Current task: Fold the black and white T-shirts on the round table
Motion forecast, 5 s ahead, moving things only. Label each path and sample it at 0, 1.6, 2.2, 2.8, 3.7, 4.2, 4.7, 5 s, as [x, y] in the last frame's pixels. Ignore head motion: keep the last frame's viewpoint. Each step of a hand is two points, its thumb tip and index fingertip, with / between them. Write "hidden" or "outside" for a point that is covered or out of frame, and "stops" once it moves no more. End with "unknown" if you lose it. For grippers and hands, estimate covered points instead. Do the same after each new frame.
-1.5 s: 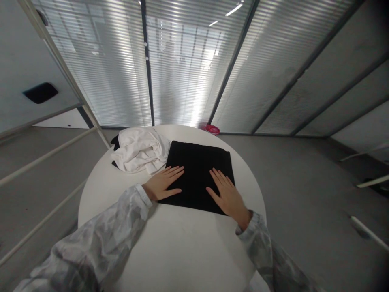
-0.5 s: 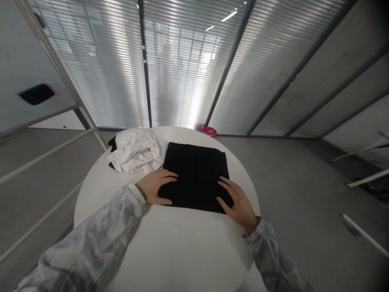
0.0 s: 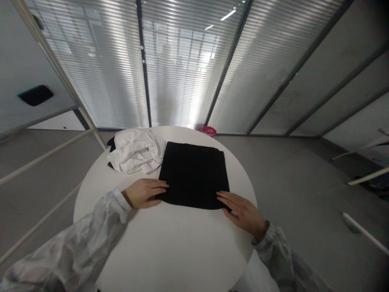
black T-shirt: [194, 174] [197, 176] [197, 174] [198, 174] [220, 165] [196, 174] stops
left hand: [159, 200]/[167, 194] [178, 149]/[172, 144] [193, 177]/[194, 163] [192, 178]/[192, 165] [187, 154]/[192, 157] [182, 150]/[181, 151] [184, 146]/[180, 148] [186, 167]/[180, 162]

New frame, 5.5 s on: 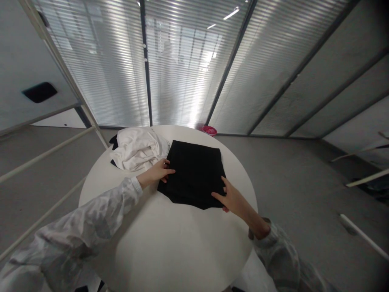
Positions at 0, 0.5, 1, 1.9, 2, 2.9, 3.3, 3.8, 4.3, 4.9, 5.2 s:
black T-shirt: [194, 173] [197, 174] [205, 163] [206, 160] [207, 160] [202, 157] [202, 153] stops
white T-shirt: [141, 150] [141, 150] [141, 150] [141, 150] [141, 150] [141, 150] [141, 150] [146, 149] [147, 143] [167, 166] [168, 167]
left hand: [177, 172]/[171, 164] [180, 182]/[175, 165] [198, 171]/[190, 157] [197, 180]/[191, 162] [198, 181]/[191, 162] [199, 178]/[190, 159] [179, 168]/[179, 158] [133, 150]/[132, 147] [143, 156]/[145, 147] [167, 174]/[170, 164] [158, 165]/[153, 150]
right hand: [211, 192]/[220, 177] [213, 185]/[212, 173] [211, 176]/[214, 163] [207, 166]/[207, 155] [207, 164]/[206, 154] [204, 156]/[203, 147] [201, 160]/[200, 151] [192, 167]/[192, 158] [190, 167]/[192, 154] [185, 171]/[186, 160] [190, 167]/[189, 167]

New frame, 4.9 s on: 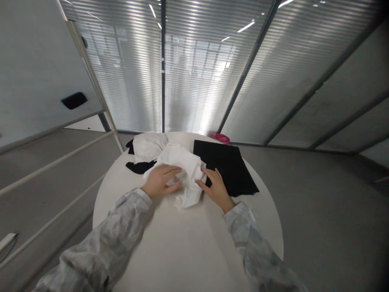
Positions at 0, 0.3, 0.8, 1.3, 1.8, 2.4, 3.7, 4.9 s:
white T-shirt: [181, 174] [181, 175] [198, 179] [194, 179] [200, 174] [196, 169] [196, 169] [194, 172]
left hand: [181, 182]/[183, 172] [171, 172]/[167, 156] [179, 194]/[183, 177] [174, 178]/[175, 175] [185, 200]/[187, 182] [182, 180]/[180, 181] [151, 156]/[147, 166] [175, 174]/[179, 169]
right hand: [198, 181]/[200, 169] [204, 176]/[203, 176] [222, 169]/[222, 168] [209, 178]/[211, 174] [220, 170]/[218, 168] [219, 169]/[216, 172] [247, 166]/[243, 169] [211, 180]/[208, 180]

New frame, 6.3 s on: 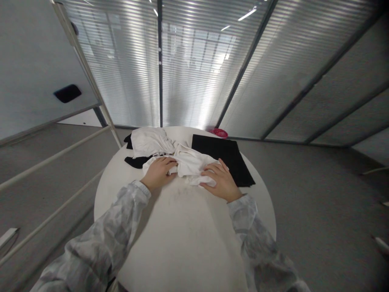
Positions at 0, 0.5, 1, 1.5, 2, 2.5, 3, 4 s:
white T-shirt: [189, 165] [191, 169] [193, 180] [192, 180] [192, 171] [191, 187] [196, 184] [209, 194]
left hand: [175, 173]/[179, 166] [168, 161]/[169, 162] [151, 149]/[152, 147] [176, 180]/[176, 172] [192, 178]/[179, 185] [200, 164]/[200, 154] [198, 164]/[191, 160] [195, 184]/[195, 182]
right hand: [202, 182]/[202, 176] [232, 166]/[232, 165] [238, 164]/[240, 158] [202, 181]/[202, 175] [214, 152]/[212, 152] [217, 170]/[219, 166] [223, 182]/[221, 180] [235, 171]/[234, 172]

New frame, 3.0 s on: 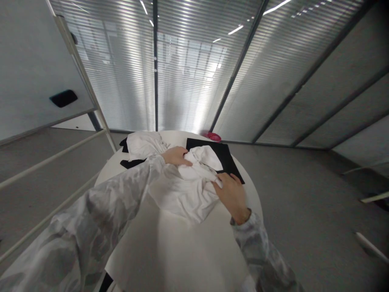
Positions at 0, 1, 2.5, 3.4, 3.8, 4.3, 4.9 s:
white T-shirt: [191, 184] [203, 193] [191, 165] [190, 173] [191, 172] [188, 171] [188, 196]
left hand: [193, 165]/[186, 162] [190, 183]/[190, 182] [157, 120]/[150, 124] [159, 156]/[159, 157] [150, 142]/[154, 138] [165, 191]/[167, 188] [159, 177]/[157, 180]
right hand: [215, 181]/[214, 180] [227, 171]/[225, 172] [230, 133]/[233, 133] [226, 158]/[227, 158] [235, 147]/[236, 143] [199, 204]/[196, 201] [214, 200]/[217, 202]

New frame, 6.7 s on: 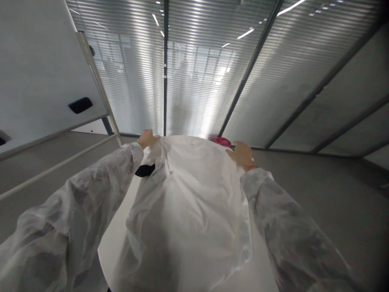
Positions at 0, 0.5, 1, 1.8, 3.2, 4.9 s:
left hand: [162, 137]/[157, 134] [157, 168]/[157, 169] [160, 236]/[161, 221] [137, 244]/[135, 236] [189, 254]/[202, 239] [195, 264]/[206, 260]
right hand: [228, 150]/[234, 142] [217, 177]/[218, 167] [241, 175]/[246, 170] [240, 186]/[238, 184] [246, 252]/[247, 248] [277, 245]/[278, 248]

